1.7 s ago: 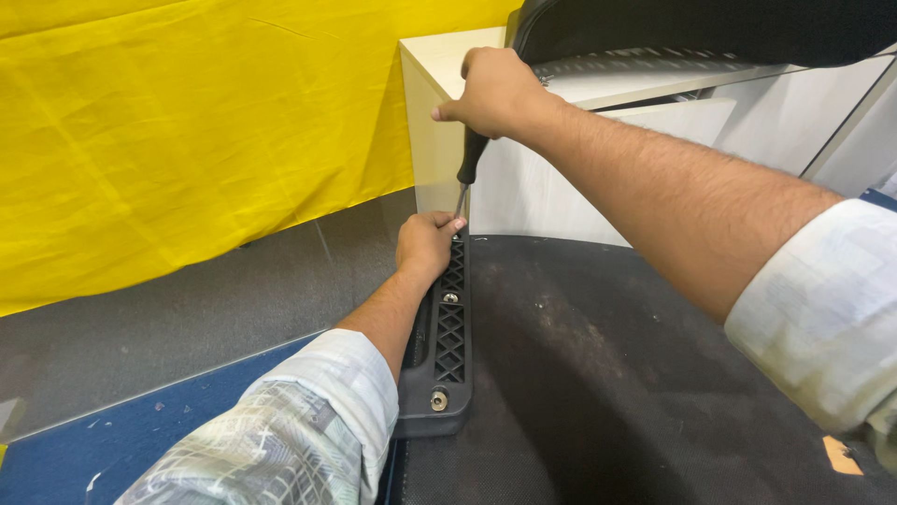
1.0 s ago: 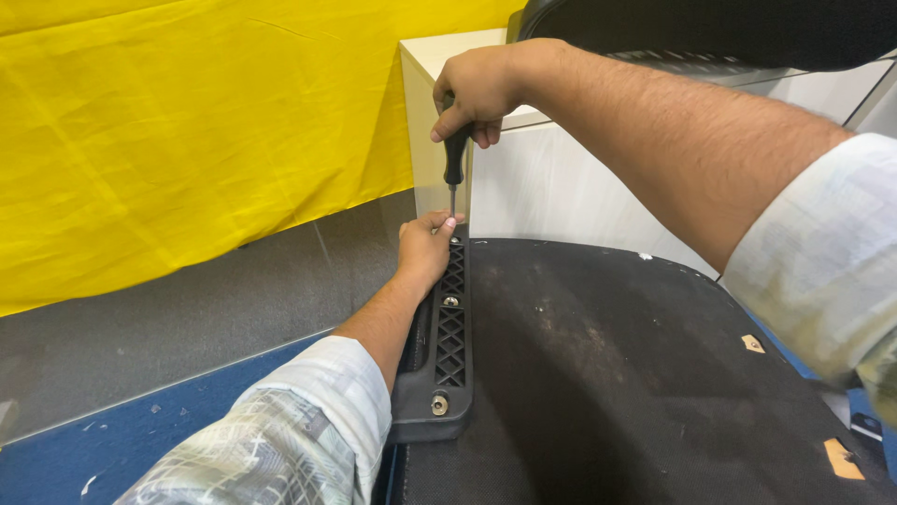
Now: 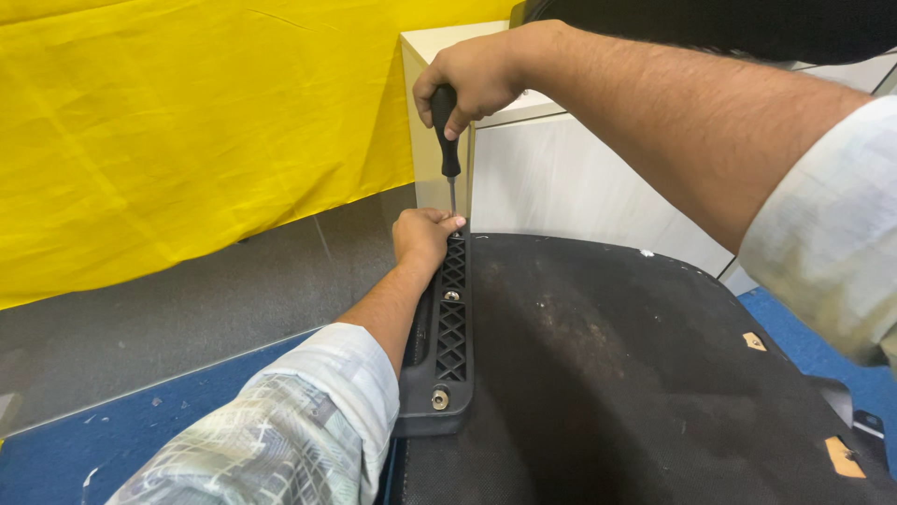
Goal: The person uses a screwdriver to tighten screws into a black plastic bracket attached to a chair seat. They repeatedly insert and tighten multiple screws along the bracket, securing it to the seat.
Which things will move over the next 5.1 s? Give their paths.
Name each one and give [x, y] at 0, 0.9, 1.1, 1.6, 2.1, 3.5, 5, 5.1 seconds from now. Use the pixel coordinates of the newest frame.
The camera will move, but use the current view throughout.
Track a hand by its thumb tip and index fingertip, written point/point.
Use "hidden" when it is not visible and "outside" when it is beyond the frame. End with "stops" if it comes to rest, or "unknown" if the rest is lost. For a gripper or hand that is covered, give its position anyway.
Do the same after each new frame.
left hand: [463, 220]/[453, 217] [457, 212]/[461, 205] [457, 214]/[459, 209] [459, 204]/[460, 209] [465, 214]/[452, 211] [464, 205]/[463, 211] [457, 200]/[466, 197] [458, 202]/[465, 202]
right hand: [449, 140]/[439, 125] [448, 107]/[448, 91] [438, 105]/[471, 88] [437, 114]/[451, 86] [447, 114]/[435, 90] [450, 98]/[437, 81] [450, 106]/[449, 62] [454, 104]/[441, 66]

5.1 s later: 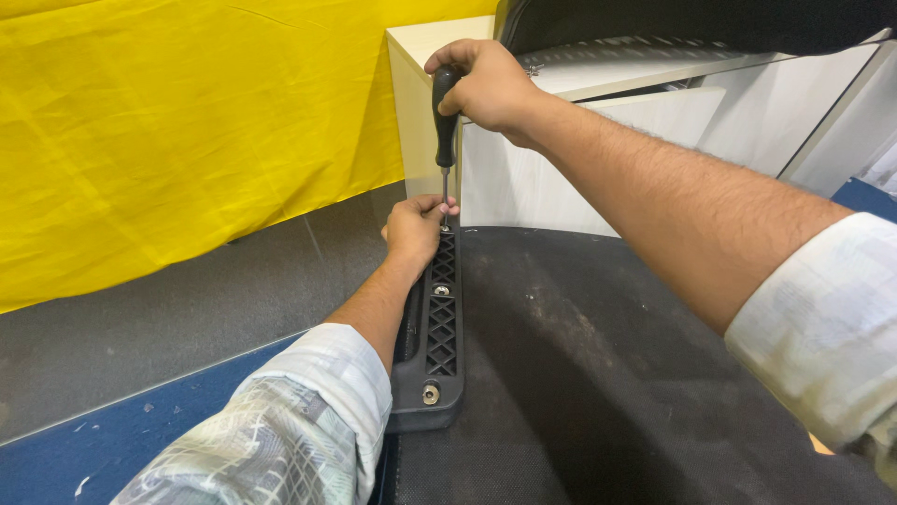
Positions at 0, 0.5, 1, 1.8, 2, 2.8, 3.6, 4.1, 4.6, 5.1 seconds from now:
black-handled screwdriver: [444, 153] [449, 154] [445, 150] [446, 151] [442, 154] [443, 153] [444, 153] [477, 159] [489, 168] [522, 209]
left hand: [446, 205]/[453, 204] [455, 212]/[443, 207] [451, 202]/[453, 206] [449, 204]/[449, 205] [445, 209]/[450, 212] [444, 208]/[452, 205] [456, 216]/[440, 213] [429, 222]/[436, 215] stops
right hand: [440, 108]/[426, 70] [437, 90]/[429, 76] [446, 91]/[428, 65] [438, 102]/[439, 64] [435, 104]/[429, 77] [438, 94]/[429, 61] [439, 109]/[429, 75] [485, 117]/[491, 86] [501, 130]/[513, 103] [562, 188]/[576, 180]

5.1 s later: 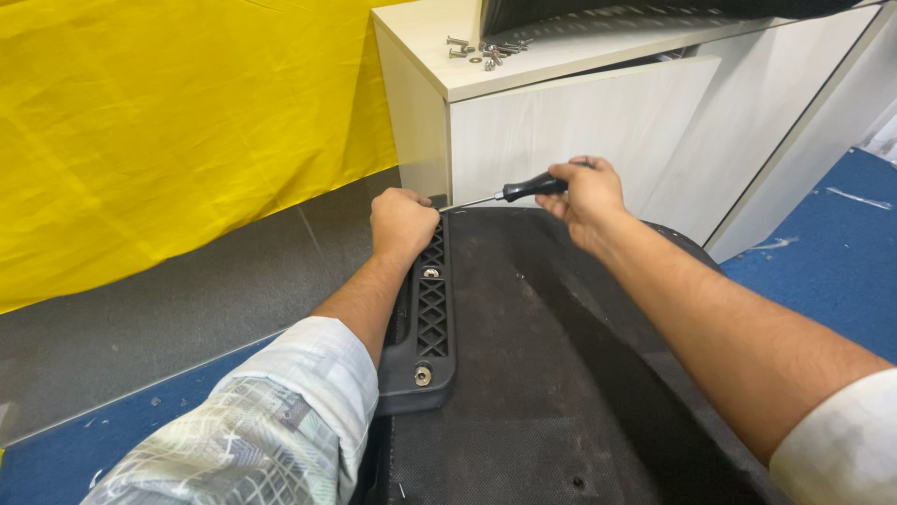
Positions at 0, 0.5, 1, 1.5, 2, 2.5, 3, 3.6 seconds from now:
black-handled screwdriver: [516, 191] [519, 233] [543, 230] [565, 245] [583, 231] [580, 182] [587, 165] [595, 146]
small silver screw: hidden hidden hidden hidden [498, 180] [496, 136] hidden hidden
left hand: [425, 212]/[427, 201] [441, 209]/[433, 210] [434, 200]/[433, 200] [458, 169]/[448, 171] [487, 179]/[499, 179] [484, 175]/[481, 175] [476, 247]/[407, 203] [477, 277]/[405, 225]
right hand: [556, 167]/[570, 159] [566, 232]/[573, 233] [595, 225]/[579, 232] [617, 236]/[605, 241] [512, 178]/[507, 177] [504, 133]/[506, 131] [522, 55]/[528, 51] [530, 87]/[542, 81]

